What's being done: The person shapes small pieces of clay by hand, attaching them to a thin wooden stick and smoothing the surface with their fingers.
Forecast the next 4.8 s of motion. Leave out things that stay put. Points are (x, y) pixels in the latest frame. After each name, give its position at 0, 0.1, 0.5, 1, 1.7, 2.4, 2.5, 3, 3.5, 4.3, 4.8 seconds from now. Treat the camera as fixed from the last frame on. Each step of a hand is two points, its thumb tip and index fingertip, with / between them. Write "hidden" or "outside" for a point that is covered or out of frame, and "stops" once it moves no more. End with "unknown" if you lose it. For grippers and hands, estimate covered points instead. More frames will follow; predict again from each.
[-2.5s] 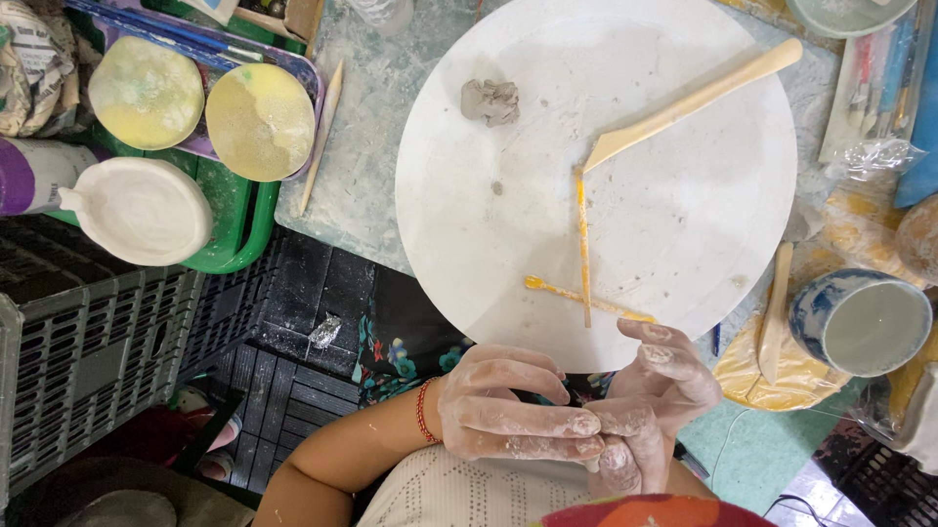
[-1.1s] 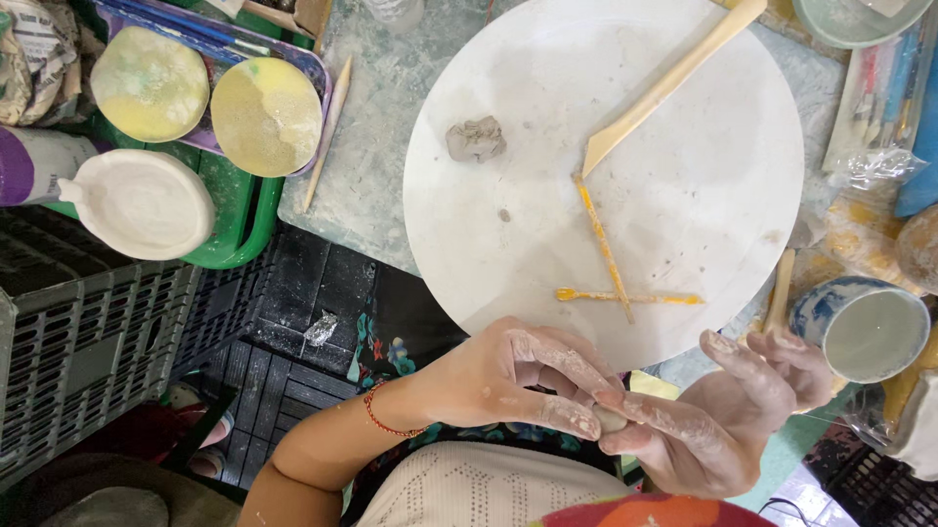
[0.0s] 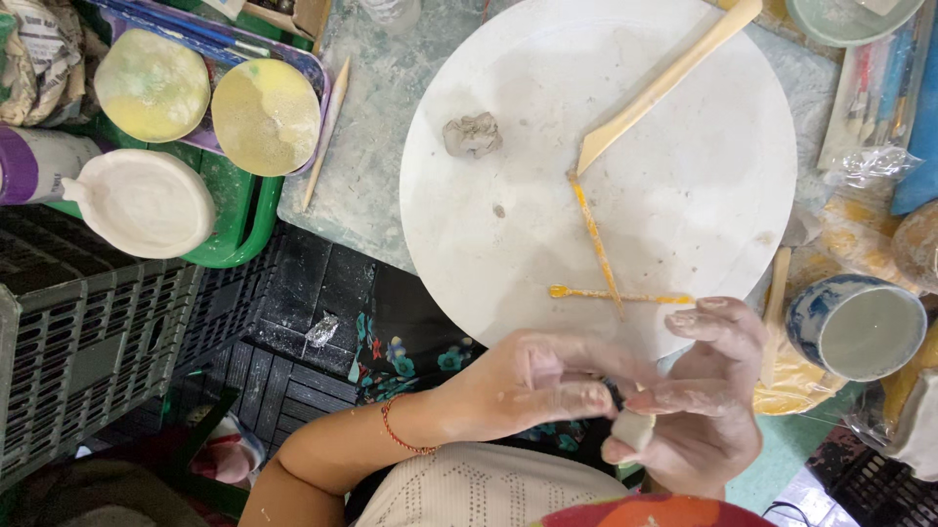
small smooth clay piece: (633, 429) (625, 430) (613, 390) (601, 376) (617, 386) (626, 379) (623, 381) (624, 376) (630, 380) (630, 385) (631, 394)
left hand: (596, 400)/(631, 385) (607, 430)/(633, 416) (592, 409)/(633, 380) (591, 400)/(612, 361) (597, 394)/(610, 366) (597, 405)/(617, 365) (596, 388)/(620, 361) (591, 375)/(621, 354) (605, 402)/(617, 362) (601, 399)/(617, 364) (603, 409)/(617, 376)
right hand: (602, 459)/(643, 395) (590, 461)/(624, 391) (875, 366)/(899, 345) (818, 335)/(837, 329) (631, 397)/(644, 372) (628, 387)/(630, 369) (620, 386)/(627, 365) (636, 380)/(638, 356) (659, 378)/(631, 358) (649, 361)/(640, 351) (622, 392)/(636, 356)

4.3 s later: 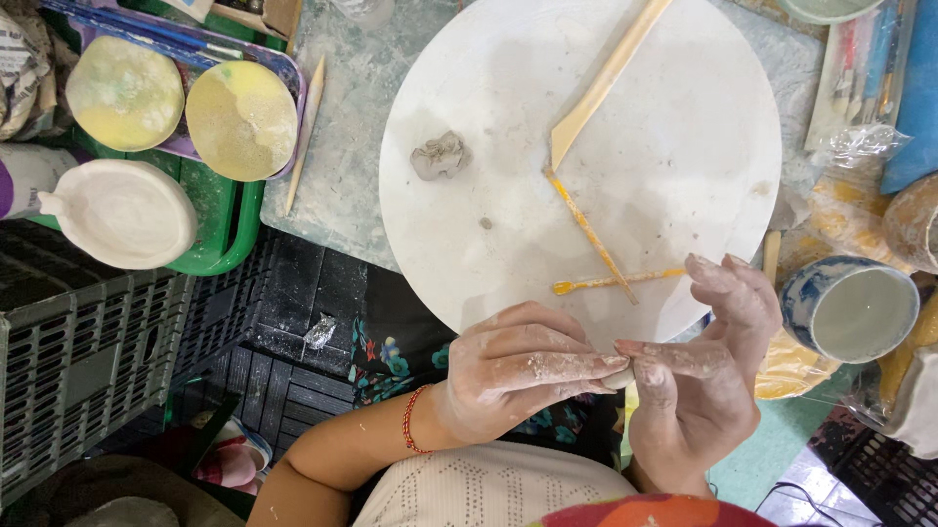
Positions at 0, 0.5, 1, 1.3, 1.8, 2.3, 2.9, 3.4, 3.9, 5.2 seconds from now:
small smooth clay piece: (620, 376) (621, 386) (622, 391) (612, 365) (619, 378) (622, 414) (620, 395) (615, 395) (620, 389) (611, 393)
left hand: (592, 391)/(606, 356) (595, 401)/(607, 368) (592, 400)/(614, 378) (595, 386)/(609, 341) (596, 395)/(610, 322) (593, 421)/(615, 385) (592, 395)/(608, 318) (584, 385)/(602, 321) (589, 389)/(609, 335) (599, 412)/(605, 364)
right hand: (638, 352)/(629, 342) (611, 384)/(626, 348) (614, 397)/(631, 361) (619, 357)/(634, 338) (643, 388)/(648, 360) (611, 451)/(658, 427) (617, 409)/(634, 377) (596, 419)/(616, 380) (631, 389)/(620, 376) (616, 370)/(689, 300)

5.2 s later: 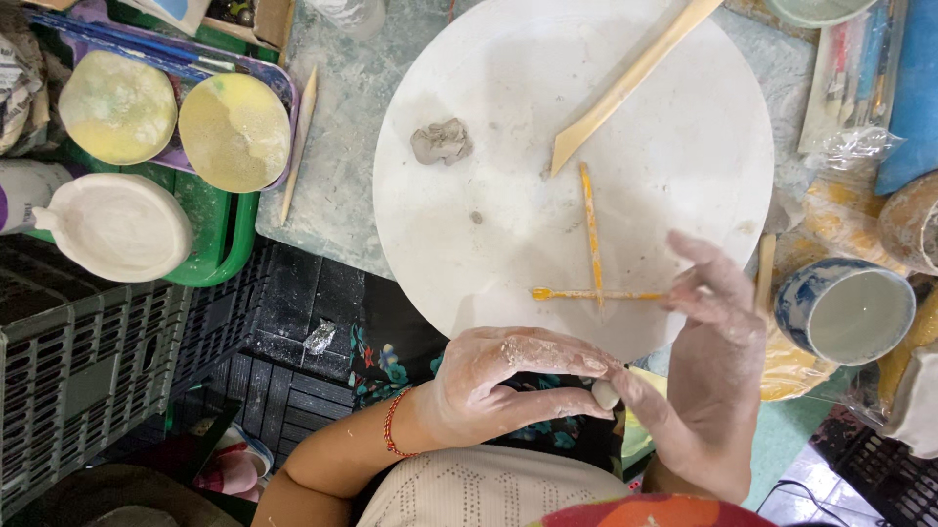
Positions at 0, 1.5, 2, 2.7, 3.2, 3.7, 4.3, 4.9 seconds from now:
small smooth clay piece: (605, 394) (613, 405) (614, 397) (622, 413) (627, 398) (631, 386) (593, 365) hidden
left hand: (594, 412)/(599, 365) (586, 403)/(612, 328) (587, 390)/(595, 330) (596, 399)/(587, 360) (599, 386)/(591, 351) (599, 379)/(594, 343) (565, 362)/(586, 296) (589, 291)/(603, 210)
right hand: (610, 371)/(680, 300) (598, 424)/(614, 378) (591, 399)/(624, 371) (626, 435)/(656, 392) (620, 430)/(659, 384) (636, 394)/(665, 382) (579, 372)/(609, 333) (601, 291)/(628, 262)

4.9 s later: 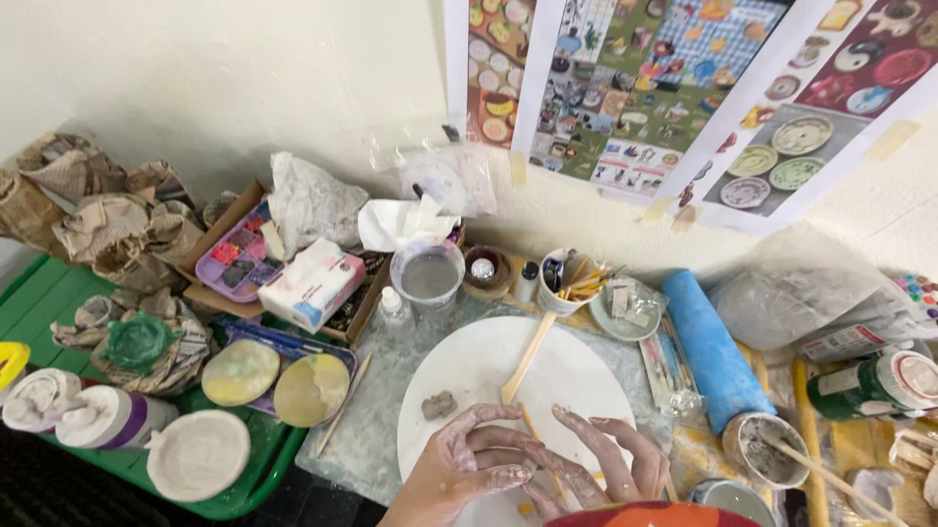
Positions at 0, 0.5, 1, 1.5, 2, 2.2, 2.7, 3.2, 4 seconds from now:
small smooth clay piece: hidden hidden hidden (527, 432) (523, 492) stops
left hand: (516, 474)/(521, 414) (550, 452)/(560, 413) (535, 417)/(543, 407) (524, 454)/(530, 418) (502, 513)/(517, 479) (512, 507)/(523, 469) (516, 510)/(528, 461) (511, 510)/(523, 467) (509, 510)/(513, 475)
right hand: (530, 479)/(541, 450) (574, 430)/(596, 378) (639, 412)/(624, 373) (628, 406)/(644, 367) (561, 515)/(561, 481) (526, 517)/(533, 483) (521, 504)/(528, 471) (523, 514)/(529, 475) (526, 512)/(539, 485)

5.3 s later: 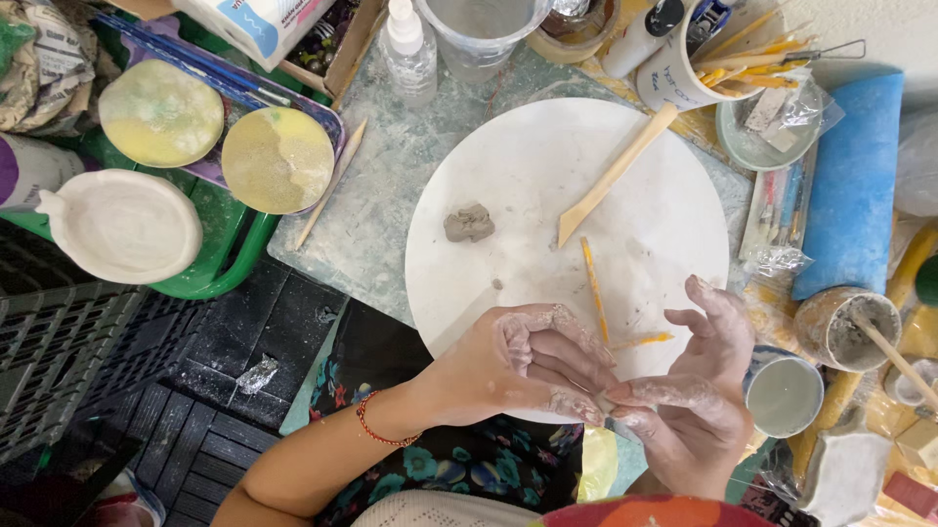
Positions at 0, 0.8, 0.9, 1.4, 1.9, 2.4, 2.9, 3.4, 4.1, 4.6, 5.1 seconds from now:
small smooth clay piece: (605, 403) (608, 400) (611, 403) (609, 399) (595, 380) (586, 385) (590, 406) (599, 393) (598, 404) (592, 396) (588, 390)
left hand: (580, 409)/(597, 367) (588, 414)/(584, 368) (587, 417)/(582, 368) (582, 407)/(581, 360) (595, 408)/(577, 366) (561, 394)/(568, 314) (570, 409)/(592, 348) (581, 416)/(589, 291) (567, 415)/(583, 265) (571, 422)/(568, 272) (570, 416)/(515, 278)
right hand: (611, 413)/(624, 391) (617, 406)/(632, 388) (632, 406)/(644, 387) (627, 417)/(638, 395) (665, 393)/(661, 384) (644, 407)/(648, 374) (587, 425)/(598, 404) (600, 427)/(619, 390) (600, 436)/(603, 391) (641, 421)/(648, 372) (586, 420)/(610, 394)

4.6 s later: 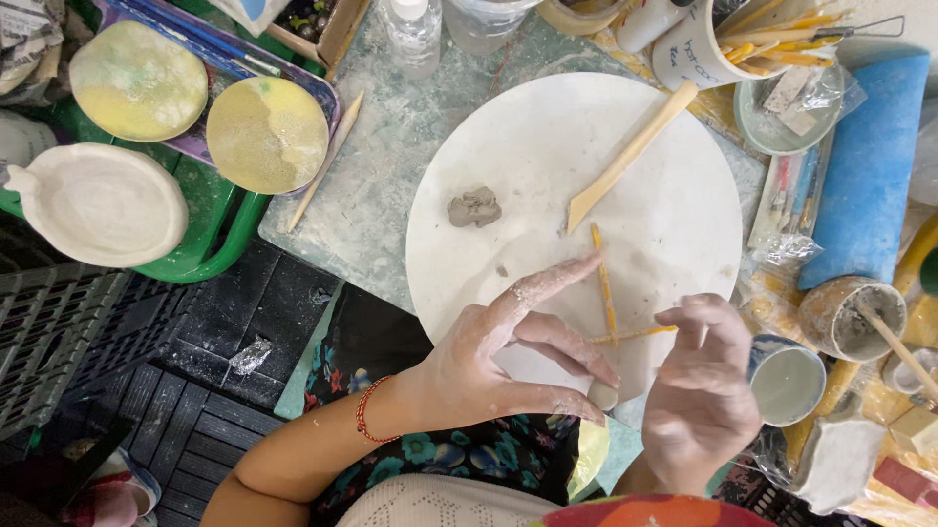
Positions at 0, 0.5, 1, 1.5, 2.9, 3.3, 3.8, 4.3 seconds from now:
small smooth clay piece: (604, 394) (600, 386) (598, 382) (588, 396) (586, 392) (585, 402) (580, 368) (555, 330)
left hand: (581, 420)/(581, 259) (579, 411)/(525, 270) (582, 405)/(527, 255) (565, 396)/(581, 231) (570, 406)/(593, 256) (565, 410)/(595, 280) (571, 392)/(579, 289) (553, 350)/(564, 279)
right hand: (655, 421)/(664, 367) (595, 416)/(621, 389) (593, 405)/(613, 381) (592, 426)/(611, 388) (607, 429)/(639, 417) (584, 426)/(614, 415) (655, 405)/(659, 385) (617, 367)/(638, 360)

